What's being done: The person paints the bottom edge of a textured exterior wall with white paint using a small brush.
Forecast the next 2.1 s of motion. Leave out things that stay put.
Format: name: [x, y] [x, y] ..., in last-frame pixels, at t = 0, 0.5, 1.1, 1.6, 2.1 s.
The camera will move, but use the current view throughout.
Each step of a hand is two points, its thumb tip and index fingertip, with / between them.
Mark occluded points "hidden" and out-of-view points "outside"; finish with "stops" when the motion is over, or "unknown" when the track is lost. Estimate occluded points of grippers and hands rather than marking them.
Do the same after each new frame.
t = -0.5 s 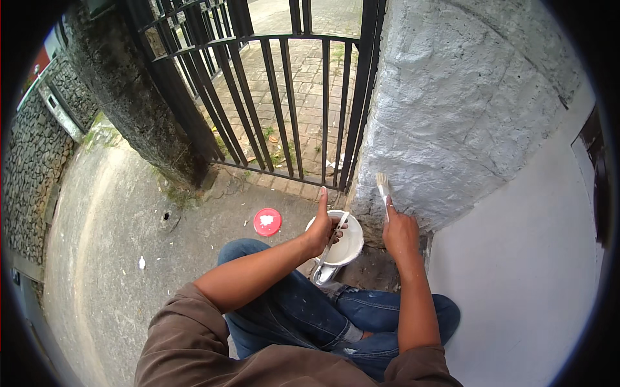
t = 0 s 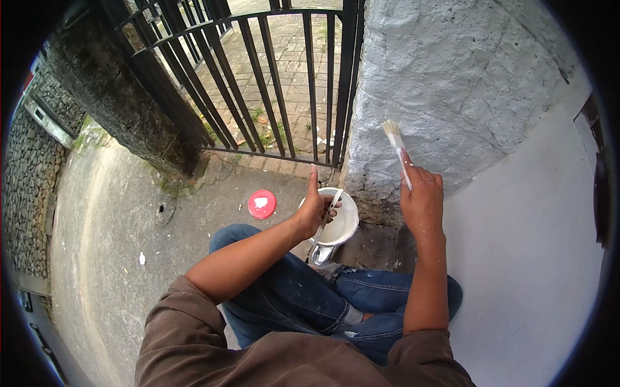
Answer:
small paintbrush: [398, 148] [381, 151] [360, 158] [419, 141] [426, 148]
right hand: [407, 178]/[406, 153] [393, 181]/[390, 155] [369, 182]/[367, 160] [421, 170]/[426, 150] [422, 170]/[429, 154]

